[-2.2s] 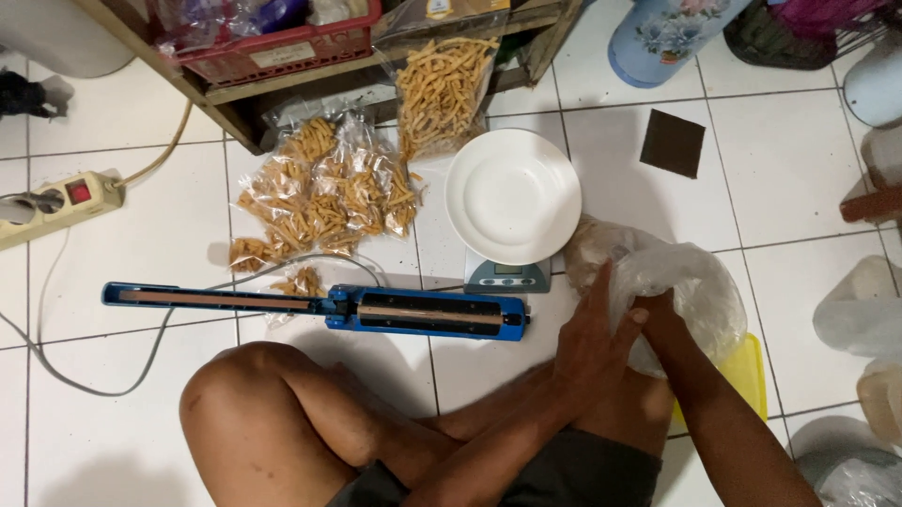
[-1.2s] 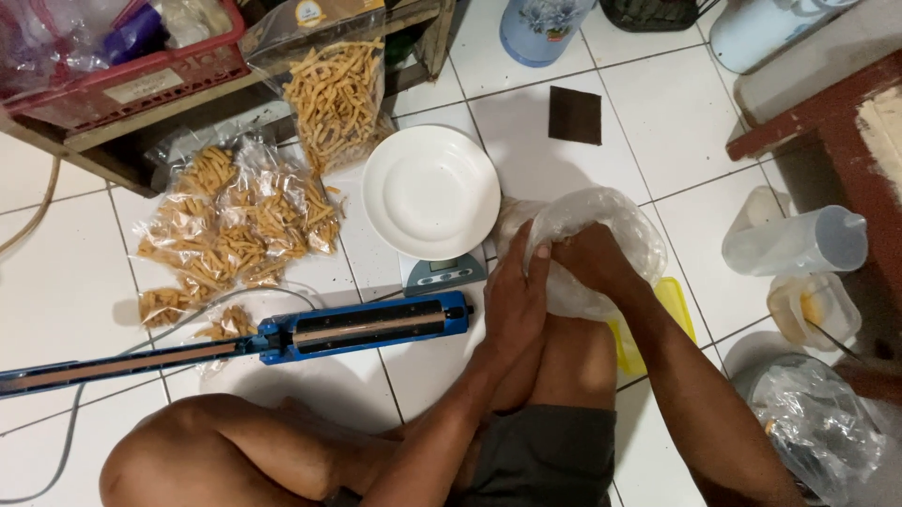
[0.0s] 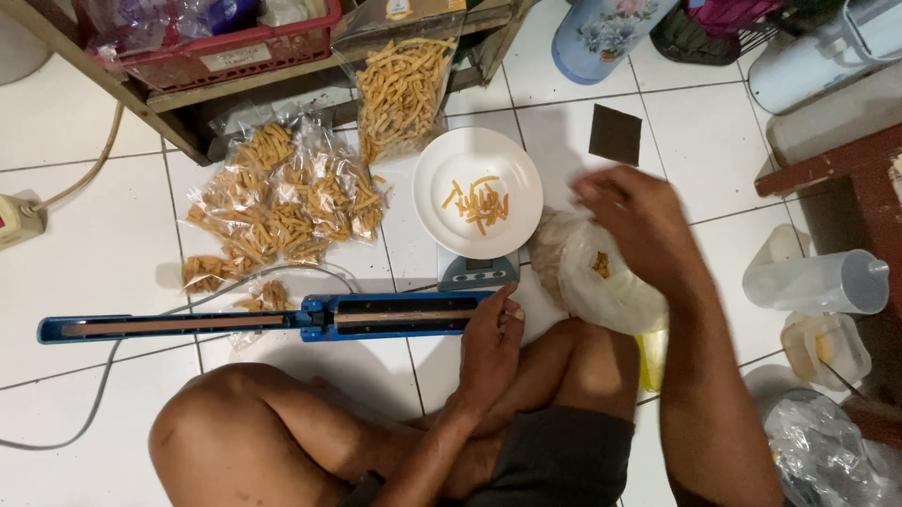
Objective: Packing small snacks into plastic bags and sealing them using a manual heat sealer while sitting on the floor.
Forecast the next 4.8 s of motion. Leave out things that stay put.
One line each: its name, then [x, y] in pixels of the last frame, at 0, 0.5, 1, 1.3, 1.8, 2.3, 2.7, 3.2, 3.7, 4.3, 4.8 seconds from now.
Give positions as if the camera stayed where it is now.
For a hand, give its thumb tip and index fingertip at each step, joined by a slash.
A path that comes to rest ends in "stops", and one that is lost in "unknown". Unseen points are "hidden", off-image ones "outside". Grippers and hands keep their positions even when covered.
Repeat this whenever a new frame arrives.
small clear plastic bag: hidden hidden hidden [675, 340] [537, 336] [446, 323] [446, 342] [450, 321] [459, 333] [453, 325] [453, 323]
left hand: [514, 307]/[512, 282] [545, 327]/[547, 297] [621, 355]/[619, 336] [654, 386]/[653, 367] [522, 354]/[508, 318] [417, 322]/[415, 323] [465, 357]/[448, 300] [452, 322]/[448, 315] [448, 324]/[450, 323] [443, 325]/[442, 329] [447, 326]/[452, 328]
right hand: [579, 186]/[571, 178] [718, 298]/[712, 281] [637, 330]/[642, 330] [683, 334]/[681, 332] [550, 347]/[552, 348] [481, 317]/[474, 317] [465, 340]/[468, 345] [465, 326]/[470, 300] [476, 320]/[472, 324] [469, 312]/[468, 310] [468, 319]/[467, 318]

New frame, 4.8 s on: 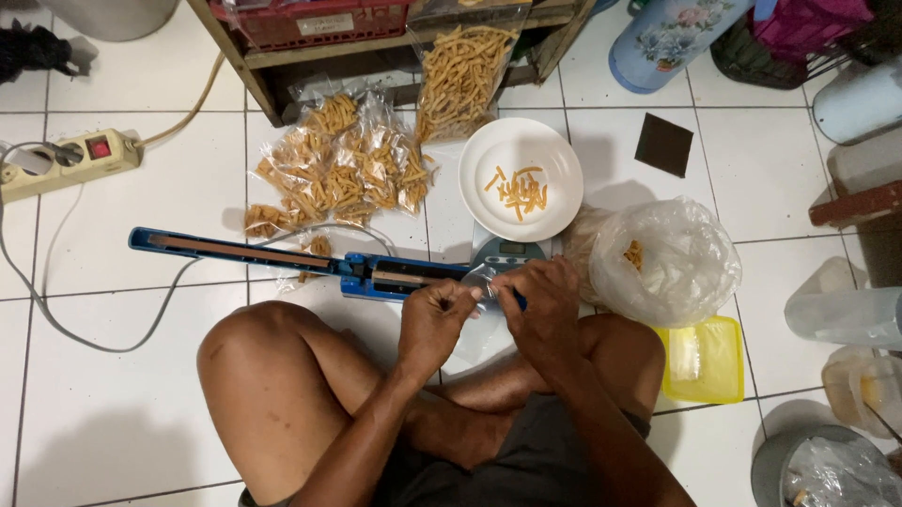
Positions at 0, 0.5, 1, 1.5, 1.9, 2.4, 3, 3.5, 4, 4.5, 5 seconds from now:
small clear plastic bag: [482, 287] [474, 299] [473, 287] [475, 237] [466, 238] [593, 285] [553, 276] [483, 250] [478, 235] [491, 204] [498, 210]
large translucent bag of snacks: [658, 262] [658, 262] [658, 262] [658, 262] [658, 262] [649, 278] [659, 262] stops
left hand: [476, 290]/[480, 293] [471, 278]/[477, 269] [479, 296]/[478, 271] [484, 239]/[474, 220] [481, 240]/[469, 219] [611, 282]/[601, 260] [562, 285]/[557, 257] [495, 253]/[484, 229] [495, 239]/[481, 214] [510, 206]/[490, 172] [508, 217]/[505, 193]
right hand: [497, 285]/[496, 283] [487, 299]/[486, 297] [471, 302]/[470, 281] [519, 209]/[535, 173] [666, 268]/[646, 262] [628, 258]/[630, 267] [663, 270]/[660, 267] [529, 186]/[531, 175] [516, 205]/[522, 187] [529, 185]/[533, 167] [510, 213]/[509, 210]

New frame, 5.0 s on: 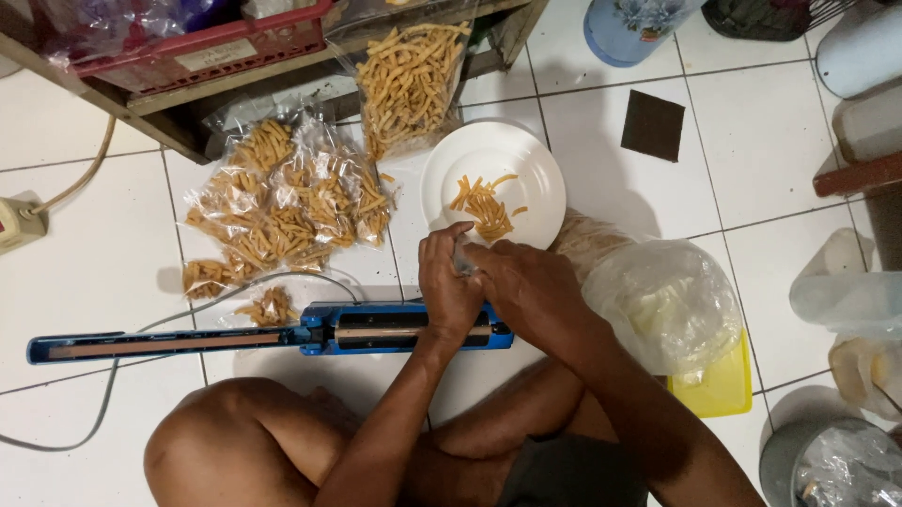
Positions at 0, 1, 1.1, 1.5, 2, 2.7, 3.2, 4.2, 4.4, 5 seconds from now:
small clear plastic bag: [464, 256] [452, 259] [454, 259] [452, 277] [460, 280] [445, 258] [451, 236] [484, 216] stops
portion of yellow snack sticks: [485, 207] [485, 207] [485, 207] [485, 207] [485, 207] [476, 196] [482, 197] [488, 188] [489, 194] [482, 196]
left hand: [478, 253]/[471, 229] [463, 253]/[450, 222] [457, 269]/[451, 224] [438, 257]/[446, 245] [472, 309]/[427, 236] [464, 258]/[437, 227] [458, 242]/[441, 211] [497, 216]/[475, 192] [502, 216]/[481, 196] [507, 215]/[484, 202]
right hand: [474, 272]/[475, 263] [450, 275]/[449, 250] [453, 270]/[453, 249] [471, 290]/[459, 273] [475, 294]/[475, 307] [479, 225]/[496, 204] [492, 203]/[500, 197] [505, 218]/[500, 196] [505, 215]/[497, 193] [500, 211]/[486, 190]

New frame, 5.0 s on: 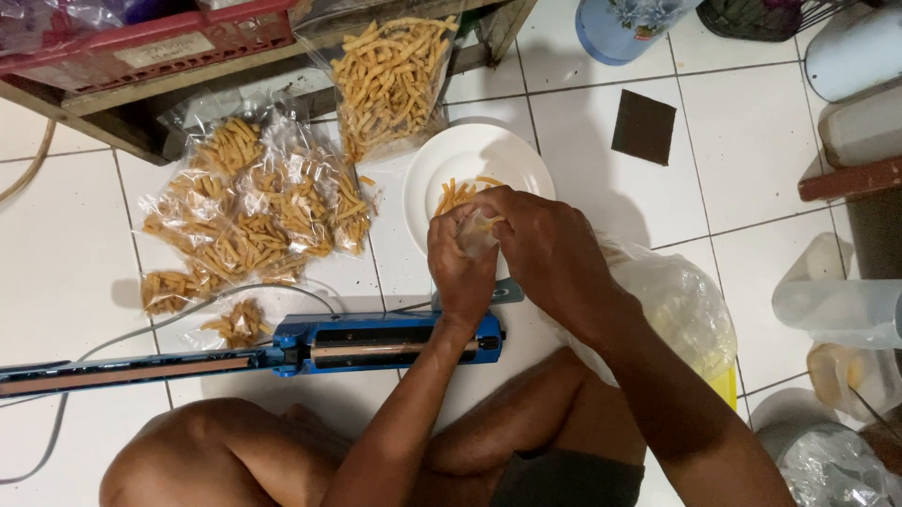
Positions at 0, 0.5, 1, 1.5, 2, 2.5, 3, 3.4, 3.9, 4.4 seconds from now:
small clear plastic bag: [478, 232] [483, 228] [470, 245] [450, 252] [437, 246] [433, 240] [454, 237] [469, 236] [474, 236] [454, 252]
portion of yellow snack sticks: [472, 211] [470, 212] [460, 207] [435, 258] [423, 259] [423, 252] [443, 246] [461, 244] [470, 241] [455, 252]
left hand: [498, 226]/[473, 212] [495, 227]/[473, 207] [439, 239]/[448, 219] [410, 235]/[422, 231] [400, 237]/[412, 234] [397, 226]/[409, 225] [413, 222]/[429, 220] [431, 219]/[449, 218] [438, 216]/[465, 210] [424, 225]/[448, 217]
right hand: [492, 227]/[477, 205] [527, 225]/[510, 197] [499, 241]/[489, 241] [501, 232]/[507, 181] [471, 220]/[471, 206] [492, 190]/[489, 190] [499, 225]/[491, 225] [513, 238]/[507, 221] [506, 218]/[498, 196] [472, 246]/[456, 232]

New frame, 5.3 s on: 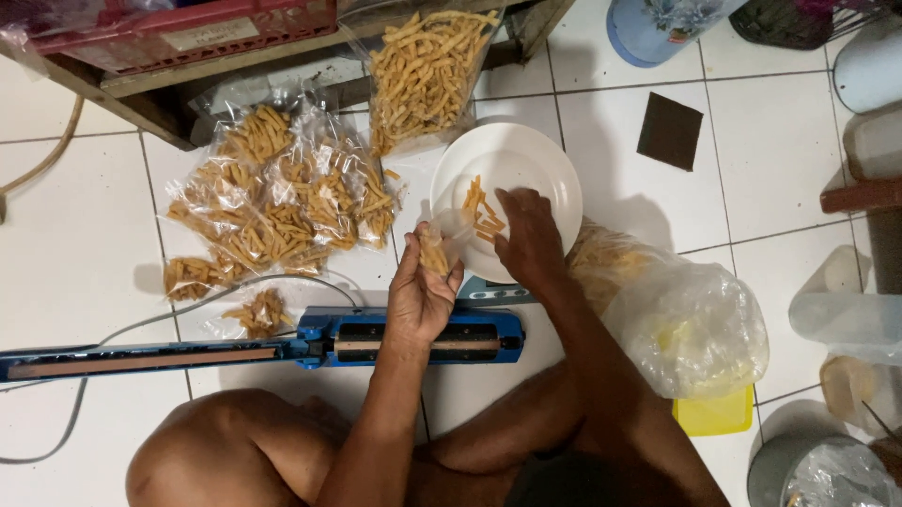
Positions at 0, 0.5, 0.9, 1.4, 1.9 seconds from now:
small clear plastic bag: [440, 245] [441, 244] [448, 239] [468, 248] [490, 250]
portion of yellow snack sticks: [434, 253] [435, 254] [442, 248] [460, 254] [481, 251]
left hand: [410, 235]/[424, 225] [410, 234]/[426, 229] [416, 229]/[434, 226] [433, 227]/[453, 227] [453, 226]/[476, 227]
right hand: [497, 236]/[496, 192] [478, 230]/[477, 214] [493, 210]/[499, 204] [535, 261]/[536, 253] [530, 235]/[531, 237]

